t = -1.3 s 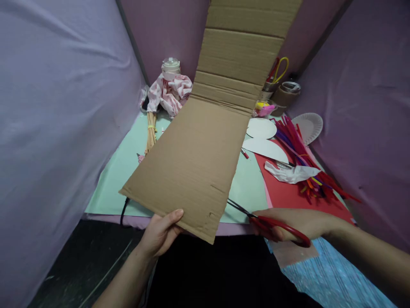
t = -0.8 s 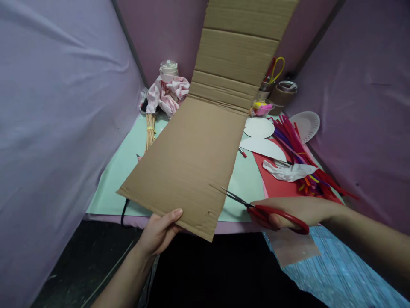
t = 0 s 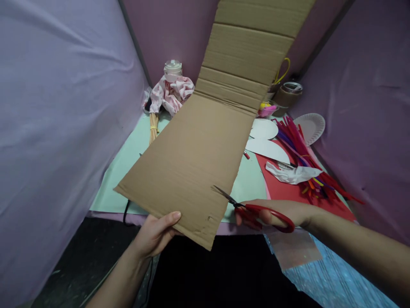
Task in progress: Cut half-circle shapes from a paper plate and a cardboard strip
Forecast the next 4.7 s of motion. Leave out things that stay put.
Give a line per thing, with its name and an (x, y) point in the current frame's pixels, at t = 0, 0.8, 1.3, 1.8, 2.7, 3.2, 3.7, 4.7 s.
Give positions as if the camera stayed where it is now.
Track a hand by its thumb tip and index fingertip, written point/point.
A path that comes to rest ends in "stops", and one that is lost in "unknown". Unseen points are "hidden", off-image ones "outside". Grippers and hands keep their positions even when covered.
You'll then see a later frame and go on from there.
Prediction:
long brown cardboard strip: (222, 111) (220, 106) (228, 106) (229, 113) (229, 112) (228, 107) (230, 107) (239, 107)
large red-handled scissors: (250, 210) (249, 207) (244, 204) (242, 202) (236, 200) (229, 197) (237, 198) (289, 188)
left hand: (179, 213)/(184, 196) (182, 209)/(185, 192) (185, 216)/(187, 195) (185, 205)/(185, 186) (186, 202)/(179, 185) (184, 204)/(180, 187) (192, 207)/(186, 190) (212, 209)/(197, 191)
right hand: (266, 213)/(241, 228) (260, 212)/(240, 223) (250, 210)/(242, 224) (233, 207)/(247, 216) (227, 202)/(238, 215) (220, 197)/(212, 207) (233, 198)/(240, 213) (289, 195)/(292, 193)

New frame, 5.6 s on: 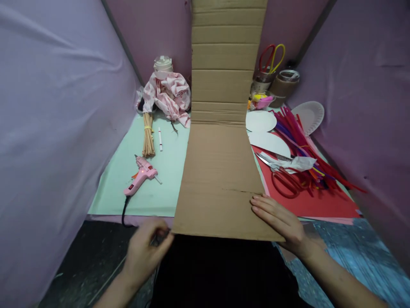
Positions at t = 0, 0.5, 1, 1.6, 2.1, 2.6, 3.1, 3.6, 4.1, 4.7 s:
long brown cardboard strip: (218, 125) (217, 124) (217, 125) (216, 125) (216, 124) (215, 120) (214, 118) (213, 116) (213, 111) (216, 109)
left hand: (175, 232)/(170, 233) (189, 210)/(199, 200) (183, 209)/(197, 198) (182, 201)/(194, 189) (180, 197)/(194, 190) (187, 190)/(180, 172) (192, 179)/(184, 169) (193, 178)/(186, 167) (206, 215)/(208, 184) (213, 221)/(208, 182)
right hand: (269, 228)/(255, 209) (267, 225)/(253, 204) (269, 210)/(255, 195) (268, 205)/(257, 190) (261, 202)/(249, 191) (253, 189)/(258, 184) (245, 177)/(257, 173) (219, 199)/(210, 187) (214, 200)/(209, 187) (289, 156)/(282, 153)

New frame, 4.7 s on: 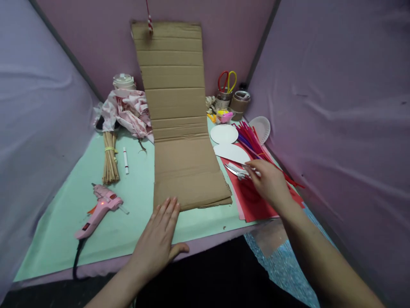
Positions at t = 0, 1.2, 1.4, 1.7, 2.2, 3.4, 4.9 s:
long brown cardboard strip: (181, 130) (185, 141) (185, 141) (185, 141) (185, 141) (186, 145) (187, 140)
slim utility knife: (250, 168) (265, 185) (245, 204) (224, 242) (226, 240) (224, 228) (216, 228)
left hand: (189, 245)/(180, 204) (198, 258)/(205, 246) (232, 246)/(229, 214) (228, 239)/(230, 233) (248, 260)/(254, 256) (201, 198)/(191, 197) (197, 192)/(193, 187)
right hand: (248, 168)/(243, 165) (284, 203)/(278, 212) (262, 229)/(255, 241) (235, 264)/(226, 272) (238, 254)/(238, 279) (233, 241)/(223, 231) (222, 240)/(213, 224)

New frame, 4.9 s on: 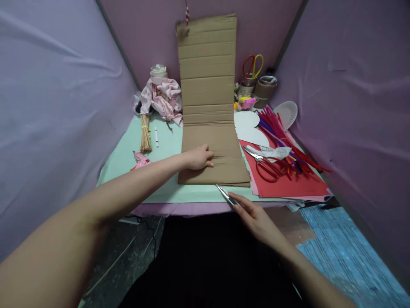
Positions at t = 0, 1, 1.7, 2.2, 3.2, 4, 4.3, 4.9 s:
long brown cardboard strip: (208, 116) (198, 86) (222, 98) (226, 98) stops
slim utility knife: (229, 198) (305, 173) (228, 188) (223, 186) (210, 175) (210, 171) hidden hidden
left hand: (213, 165)/(210, 162) (152, 138)/(147, 140) (170, 188)/(167, 191) (179, 195)/(176, 197) (189, 190)/(191, 180) stops
right hand: (233, 203)/(225, 192) (307, 207)/(308, 178) (244, 215)/(241, 193) (245, 224)/(235, 193) (240, 205)/(212, 176) (233, 200)/(211, 171) (231, 199)/(210, 171) (226, 198)/(210, 173)

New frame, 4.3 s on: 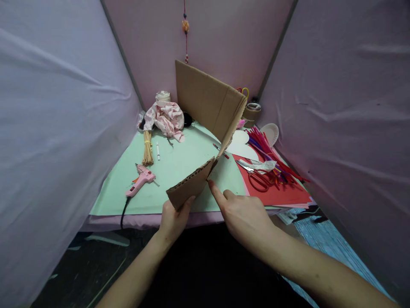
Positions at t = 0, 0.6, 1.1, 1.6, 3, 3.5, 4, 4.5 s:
long brown cardboard strip: (223, 121) (222, 122) (222, 123) (227, 125) (219, 149) (224, 149) (222, 143) (221, 146)
slim utility knife: hidden hidden hidden (220, 197) (194, 186) (205, 177) (209, 177) (200, 181)
left hand: (192, 197)/(193, 190) (192, 196)/(193, 191) (191, 195)/(192, 191) (190, 202)/(194, 190) (183, 227)/(196, 207) (183, 194)/(176, 181) (177, 199)/(167, 178) (174, 189)/(173, 192)
right hand: (230, 204)/(211, 180) (225, 205)/(210, 182) (222, 205)/(210, 184) (231, 216)/(222, 198) (202, 192)/(193, 184) (210, 186)/(204, 173) (215, 188)/(208, 173) (206, 189)/(197, 178)

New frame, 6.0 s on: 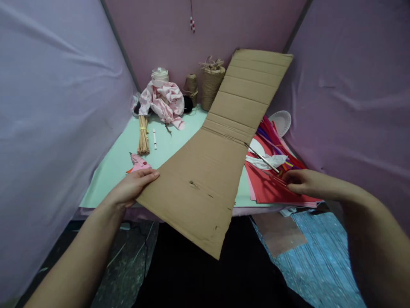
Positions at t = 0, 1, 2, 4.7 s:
long brown cardboard strip: (224, 139) (215, 133) (213, 137) (221, 88)
large red-handled scissors: (283, 177) (250, 209) (229, 219) (267, 220)
left hand: (163, 173)/(162, 177) (140, 163)/(142, 161) (151, 157)/(154, 166) (261, 152)/(246, 144)
right hand: (287, 187)/(285, 190) (256, 231)/(239, 212) (244, 239)/(230, 225) (266, 225)/(241, 226)

